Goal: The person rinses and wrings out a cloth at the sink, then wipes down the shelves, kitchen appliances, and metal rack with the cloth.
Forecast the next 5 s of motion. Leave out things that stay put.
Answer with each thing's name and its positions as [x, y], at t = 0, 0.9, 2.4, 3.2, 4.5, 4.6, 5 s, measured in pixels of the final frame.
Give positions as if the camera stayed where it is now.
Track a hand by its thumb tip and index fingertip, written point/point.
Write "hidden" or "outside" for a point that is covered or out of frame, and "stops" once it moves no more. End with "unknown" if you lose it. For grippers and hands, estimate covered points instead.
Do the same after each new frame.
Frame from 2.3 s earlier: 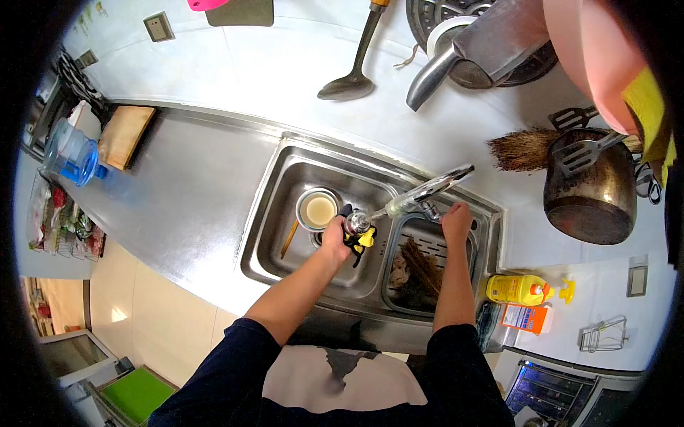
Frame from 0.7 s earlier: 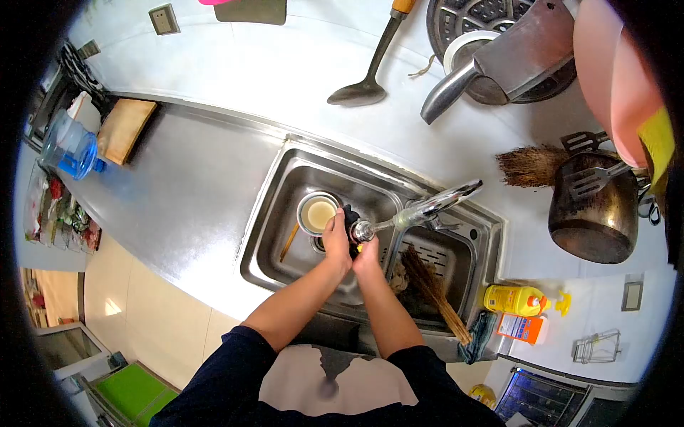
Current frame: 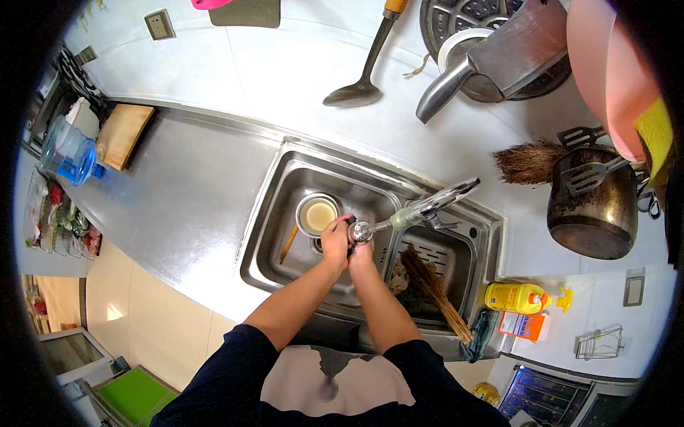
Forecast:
yellow and gray cloth: [351, 237] [361, 243] [313, 254] [285, 233] [126, 296] [122, 303] [162, 237]
chrome faucet lever handle: [446, 225] [444, 226] [428, 226] [428, 226] [428, 226] [428, 226] hidden
left hand: [343, 221]/[350, 214] [346, 219]/[362, 220] [306, 226]/[313, 227] [260, 238]/[268, 236] [115, 289]/[119, 277] [112, 287]/[115, 273] [94, 291]/[92, 280]
right hand: [368, 218]/[355, 220] [438, 228]/[453, 227] [309, 220]/[316, 223] [322, 218]/[313, 222] [131, 285]/[132, 281] [117, 286]/[118, 282] [160, 229]/[164, 214]

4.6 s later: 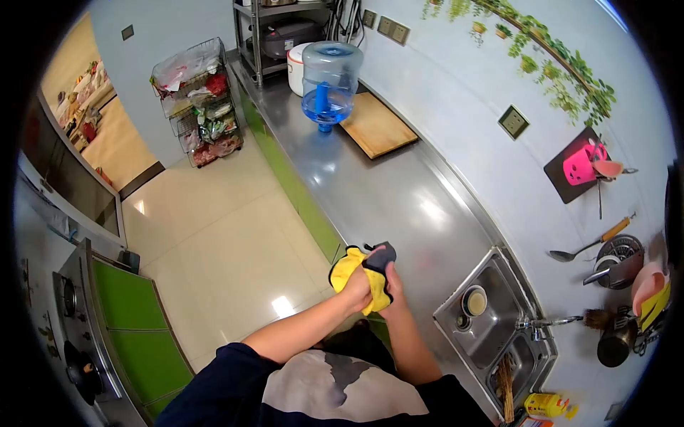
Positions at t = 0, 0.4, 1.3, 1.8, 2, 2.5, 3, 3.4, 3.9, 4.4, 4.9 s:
yellow and gray cloth: [366, 275] [404, 247] [240, 127] [298, 122] [275, 109] [297, 83] [279, 87] [270, 97] [216, 86] [258, 63] [252, 62]
left hand: [381, 258]/[385, 248] [303, 230]/[305, 217] [212, 155]/[217, 155] [190, 125]/[194, 126] [200, 121]/[204, 122] [199, 99]/[202, 102] [214, 85]/[217, 89] [206, 86]/[209, 90] [196, 85]/[199, 88] [197, 83]/[200, 86] [203, 72]/[205, 74]
right hand: [390, 263]/[375, 255] [413, 241]/[422, 234] [248, 118]/[251, 118] [291, 126]/[297, 120] [267, 117]/[270, 109] [284, 85]/[296, 78] [271, 90]/[273, 86] [259, 104]/[267, 99] [221, 84]/[225, 80] [256, 61]/[262, 62] [249, 63]/[253, 64]

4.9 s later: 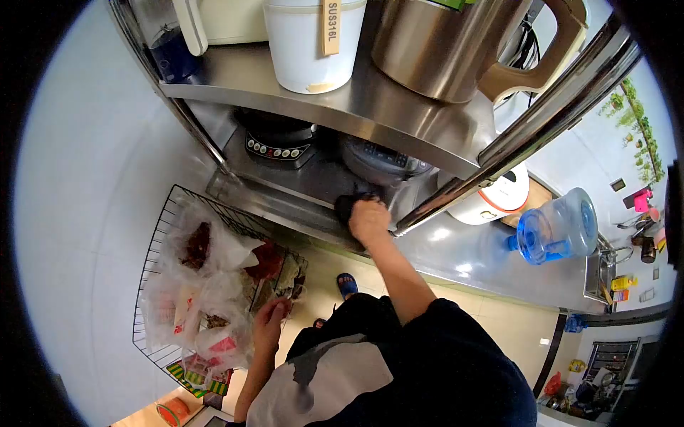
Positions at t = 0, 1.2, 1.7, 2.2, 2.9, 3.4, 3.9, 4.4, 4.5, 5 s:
yellow and gray cloth: [353, 208] [350, 218] [349, 208] [313, 275] [338, 295] [337, 263] [359, 184] stops
left hand: [279, 304]/[285, 301] [286, 304]/[293, 300] [288, 302]/[294, 298] [291, 302]/[291, 292] [289, 292]/[285, 288] [326, 258]/[314, 232] [319, 144]/[309, 134] [421, 198]/[427, 189] [418, 199]/[426, 189] [371, 167]/[365, 143]
right hand: [355, 217]/[360, 212] [357, 203]/[362, 196] [351, 211]/[358, 201] [320, 259]/[324, 242] [372, 288]/[372, 287] [360, 303]/[355, 294] [428, 255]/[427, 229] [438, 202]/[446, 186] [455, 200]/[449, 188] [430, 155]/[432, 147]

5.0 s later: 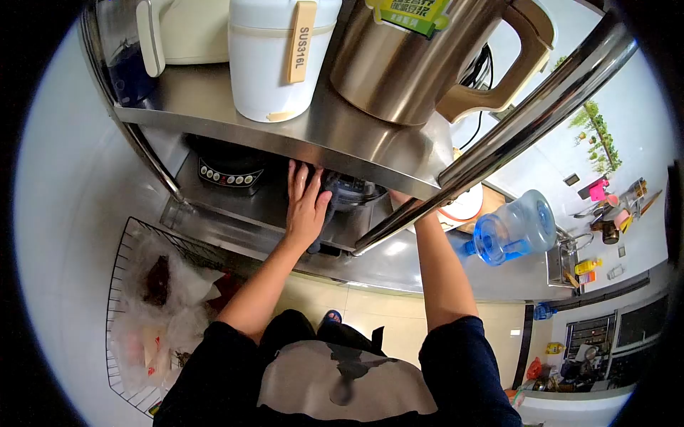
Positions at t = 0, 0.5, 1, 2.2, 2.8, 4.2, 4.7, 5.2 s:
yellow and gray cloth: [321, 208] [313, 206] [308, 215] [308, 209] [303, 201] [312, 220] [305, 230] [288, 214]
left hand: [328, 192]/[322, 168] [357, 213]/[365, 197] [296, 167]/[288, 150] [353, 212]/[363, 201] [301, 182]/[299, 173] [304, 206]/[299, 200] [294, 195]/[284, 187] [296, 180]/[295, 168]
right hand: [385, 175]/[387, 167] [388, 174]/[388, 168] [384, 169]/[384, 164] [388, 170]/[388, 166] [388, 167]/[388, 164] [407, 173]/[406, 169] [340, 268]/[332, 258] [345, 282]/[338, 277]

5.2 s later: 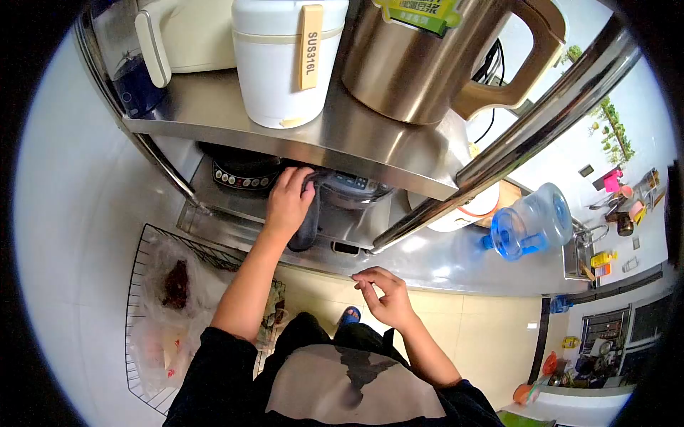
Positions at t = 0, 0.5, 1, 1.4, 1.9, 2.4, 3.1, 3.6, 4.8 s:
yellow and gray cloth: [306, 217] [327, 258] [368, 221] [363, 207] [336, 288] [436, 234] [418, 163] [398, 227] [349, 222]
left hand: [312, 183]/[310, 170] [314, 238]/[316, 232] [347, 181]/[346, 172] [352, 160]/[345, 147] [336, 161]/[334, 151] [317, 163]/[320, 150] [292, 174]/[294, 158] [313, 174]/[304, 160] [355, 234]/[349, 214]
right hand: [363, 282]/[356, 278] [357, 262]/[323, 262] [353, 224]/[374, 213] [329, 221]/[357, 203] [345, 287]/[348, 262] [442, 230]/[438, 223] [410, 178]/[410, 171] [409, 215]/[406, 213] [381, 284]/[375, 275]

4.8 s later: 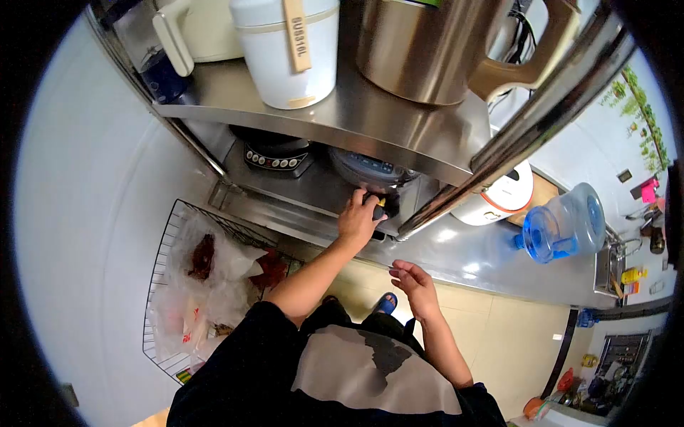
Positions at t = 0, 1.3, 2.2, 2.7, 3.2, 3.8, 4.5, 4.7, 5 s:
yellow and gray cloth: [374, 207] [284, 214] [304, 247] [305, 188] [244, 201] [233, 213] [304, 241] [306, 204] [271, 193]
left hand: [380, 219]/[375, 199] [294, 221]/[280, 211] [304, 276]/[280, 242] [249, 291]/[244, 268] [230, 296]/[231, 282] [226, 303]/[232, 296] [234, 301]/[240, 292] [232, 305]/[239, 296] [225, 310]/[230, 302]
right hand: [399, 273]/[395, 263] [361, 284]/[354, 272] [312, 241]/[316, 222] [316, 215]/[301, 190] [273, 220]/[250, 212] [260, 221]/[243, 221] [320, 255]/[309, 236] [322, 224]/[311, 200] [279, 217]/[266, 195]

